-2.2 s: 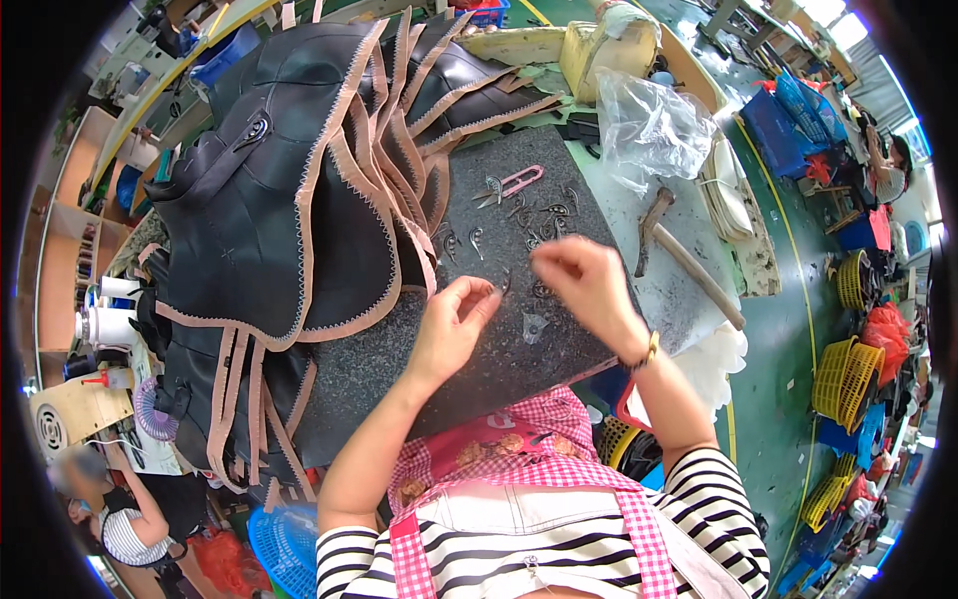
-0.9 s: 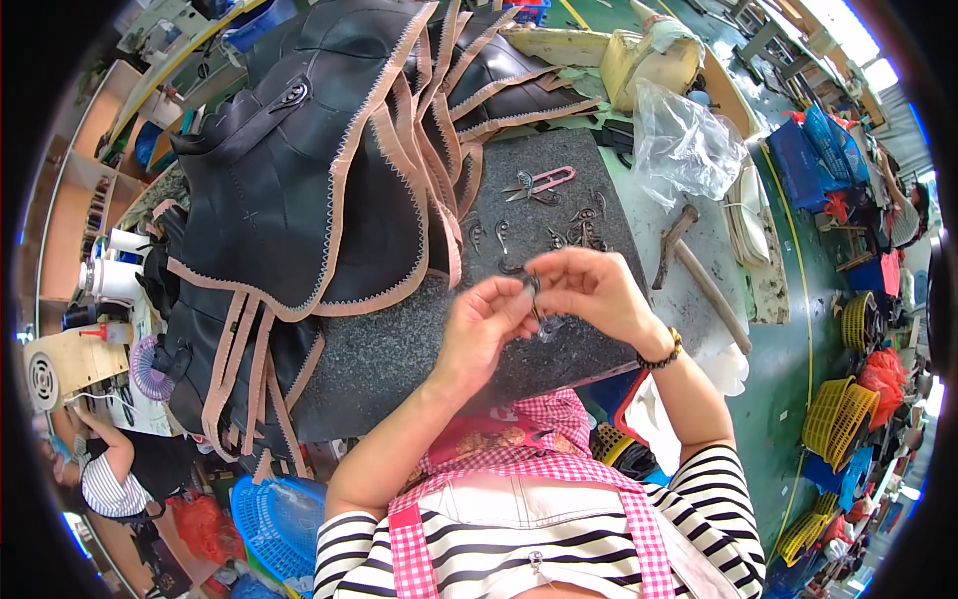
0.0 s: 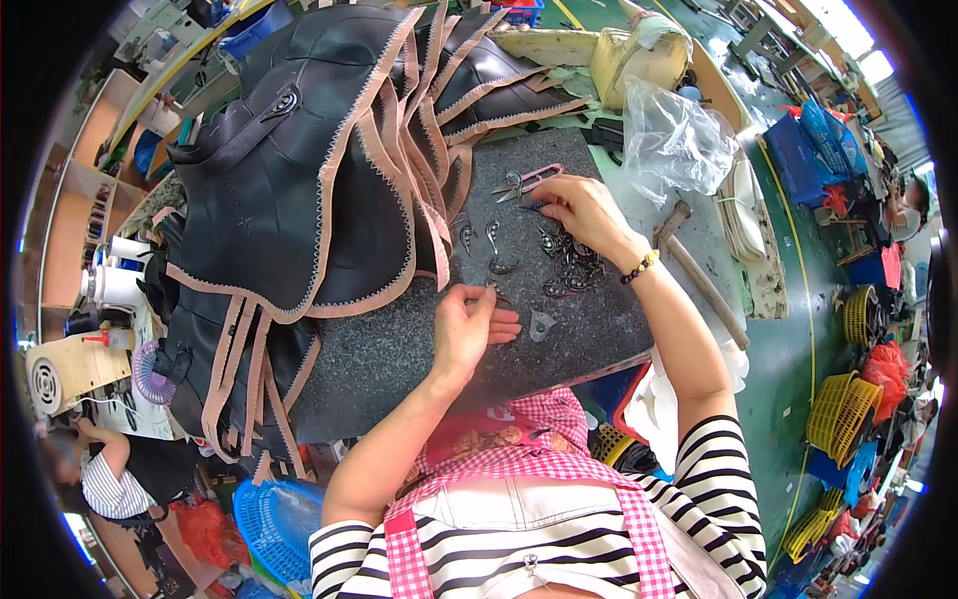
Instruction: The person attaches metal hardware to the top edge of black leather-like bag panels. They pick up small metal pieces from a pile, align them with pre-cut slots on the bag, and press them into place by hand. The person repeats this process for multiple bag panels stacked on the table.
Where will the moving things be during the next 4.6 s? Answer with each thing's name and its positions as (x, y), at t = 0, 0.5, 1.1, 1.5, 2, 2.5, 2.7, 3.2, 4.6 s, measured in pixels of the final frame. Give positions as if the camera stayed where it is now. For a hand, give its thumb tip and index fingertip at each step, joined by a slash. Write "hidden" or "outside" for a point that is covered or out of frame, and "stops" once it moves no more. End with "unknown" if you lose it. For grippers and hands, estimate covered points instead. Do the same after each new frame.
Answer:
curved metal ornament: (533, 207) (510, 235) (510, 235) hidden hidden hidden hidden hidden hidden
left hand: (493, 287)/(493, 296) (504, 302)/(489, 308) (501, 306)/(496, 303) (540, 260)/(546, 242) (513, 242)/(522, 223) (527, 233)/(521, 217) (524, 231)/(519, 217) (506, 235)/(518, 222) (542, 241)/(539, 226)
right hand: (543, 211)/(544, 197) (537, 208)/(524, 199) (564, 201)/(563, 190) (597, 273)/(600, 251) (572, 260)/(574, 251) (582, 247)/(588, 246) (581, 225)/(584, 222) (572, 238)/(566, 217) (585, 213)/(580, 202)

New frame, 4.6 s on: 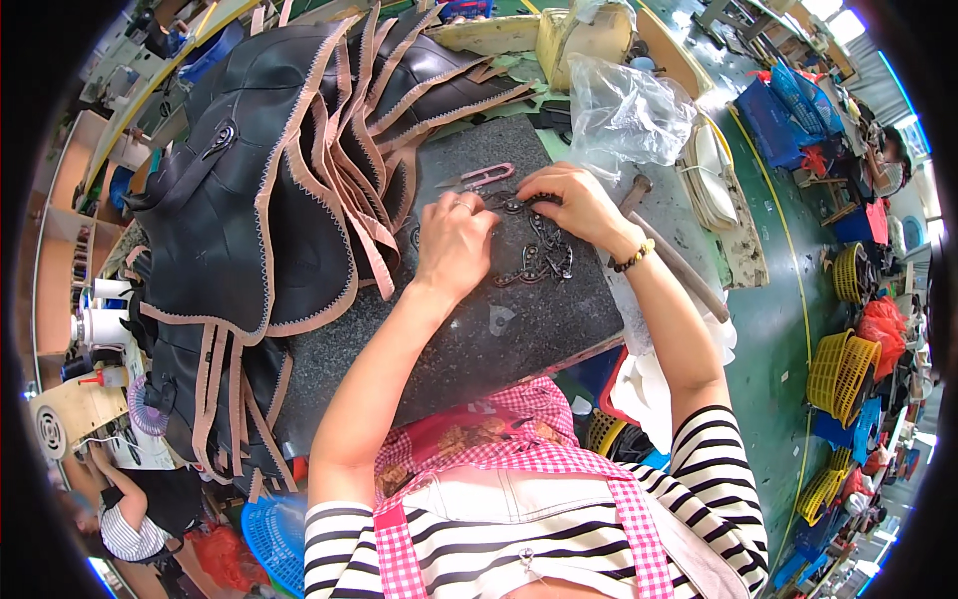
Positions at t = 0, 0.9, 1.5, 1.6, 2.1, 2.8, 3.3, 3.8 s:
left hand: (495, 235)/(491, 219) (506, 229)/(509, 215) (502, 228)/(504, 214) (502, 229)/(503, 215) (506, 238)/(505, 223) (533, 279)/(534, 260) (539, 273)/(543, 255) (514, 260)/(516, 242)
right hand: (536, 201)/(529, 190) (545, 176)/(544, 169) (538, 190)/(534, 180) (534, 197)/(534, 189) (561, 211)/(571, 205) (563, 203)/(559, 195) (583, 249)/(581, 242) (565, 279)/(568, 255)

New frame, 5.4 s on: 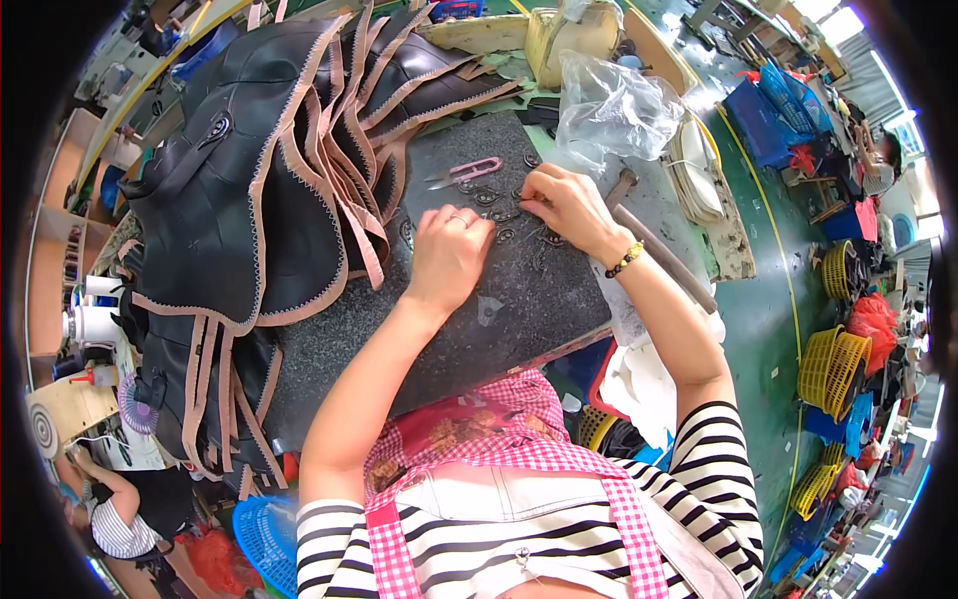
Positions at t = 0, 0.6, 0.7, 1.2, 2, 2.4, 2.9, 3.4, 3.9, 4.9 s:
black leather panel with tan trim: (171, 370) (171, 370) (171, 370) (171, 370) (171, 370) (171, 370) (171, 370) (171, 370) (171, 370) (142, 395)
curved metal ornament: hidden hidden hidden hidden hidden hidden (567, 233) (555, 271) hidden hidden
left hand: (488, 236)/(486, 230) (494, 238)/(495, 231) (488, 239)/(488, 233) (502, 252)/(493, 242) (513, 245)/(502, 239) (510, 266)/(511, 252) (521, 263)/(513, 251) (521, 262)/(515, 248) (518, 268)/(503, 250) (128, 405)/(114, 404)
right hand: (529, 202)/(533, 193) (526, 223)/(521, 214) (533, 218)/(529, 209) (564, 245)/(562, 228) (537, 260)/(546, 254) (536, 246)/(533, 238) (573, 247)/(575, 222) (569, 280)/(566, 267) (564, 230)/(562, 207) (481, 299)/(482, 288)

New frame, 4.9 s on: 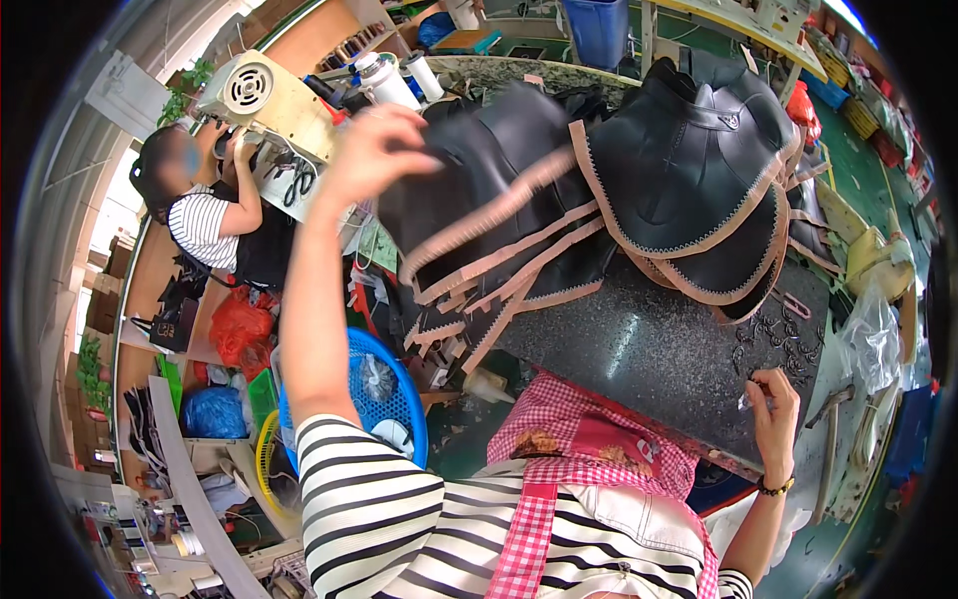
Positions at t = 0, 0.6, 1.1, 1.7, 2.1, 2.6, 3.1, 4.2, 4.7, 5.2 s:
black leather panel with tan trim: (476, 180) (587, 389) (604, 408) (607, 414) (627, 406) (641, 408) (644, 412) (648, 403) stops
curved metal ornament: hidden (642, 418) (643, 430) (638, 427) (660, 409) (654, 421) (653, 427) (647, 431) (647, 445) (658, 433)
left hand: (423, 168)/(408, 152) (595, 384)/(603, 354) (609, 421)/(614, 403) (631, 433)/(639, 405) (657, 408)/(656, 383) (650, 417)/(658, 391) (627, 442)/(654, 405) (633, 443)/(649, 408) (635, 451)/(648, 420) (645, 439)/(654, 419)
right hand: (751, 388)/(757, 383) (652, 430)/(656, 414) (650, 446)/(666, 437) (643, 443)/(670, 441) (652, 424)/(677, 415) (660, 431)/(669, 420) (676, 437)/(670, 430) (657, 441)/(661, 427) (656, 450)/(656, 437) (655, 445)/(668, 435)

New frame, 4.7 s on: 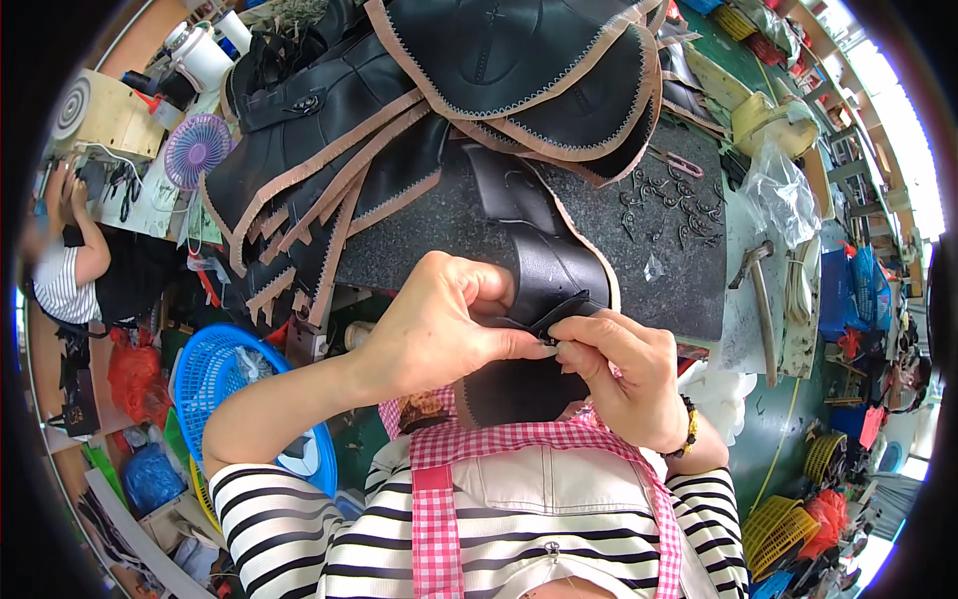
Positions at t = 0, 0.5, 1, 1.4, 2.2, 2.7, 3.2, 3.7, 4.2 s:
curved metal ornament: (551, 344) (560, 326) (563, 342) (561, 344) (557, 350) (552, 341) stops
left hand: (537, 357)/(541, 314) (545, 338)/(548, 310) (539, 341)/(533, 344) (537, 340)/(530, 348) (554, 329)/(508, 355) (554, 316)/(506, 347) (551, 317)/(515, 342) (545, 316)/(515, 338) (531, 354)/(528, 338)
right hand: (565, 348)/(559, 331) (561, 342)/(574, 326) (571, 350)/(579, 329) (574, 354)/(581, 338) (584, 346)/(577, 332) (575, 339)/(572, 317) (573, 334)/(567, 315) (570, 333)/(566, 314) (563, 343)/(563, 326)

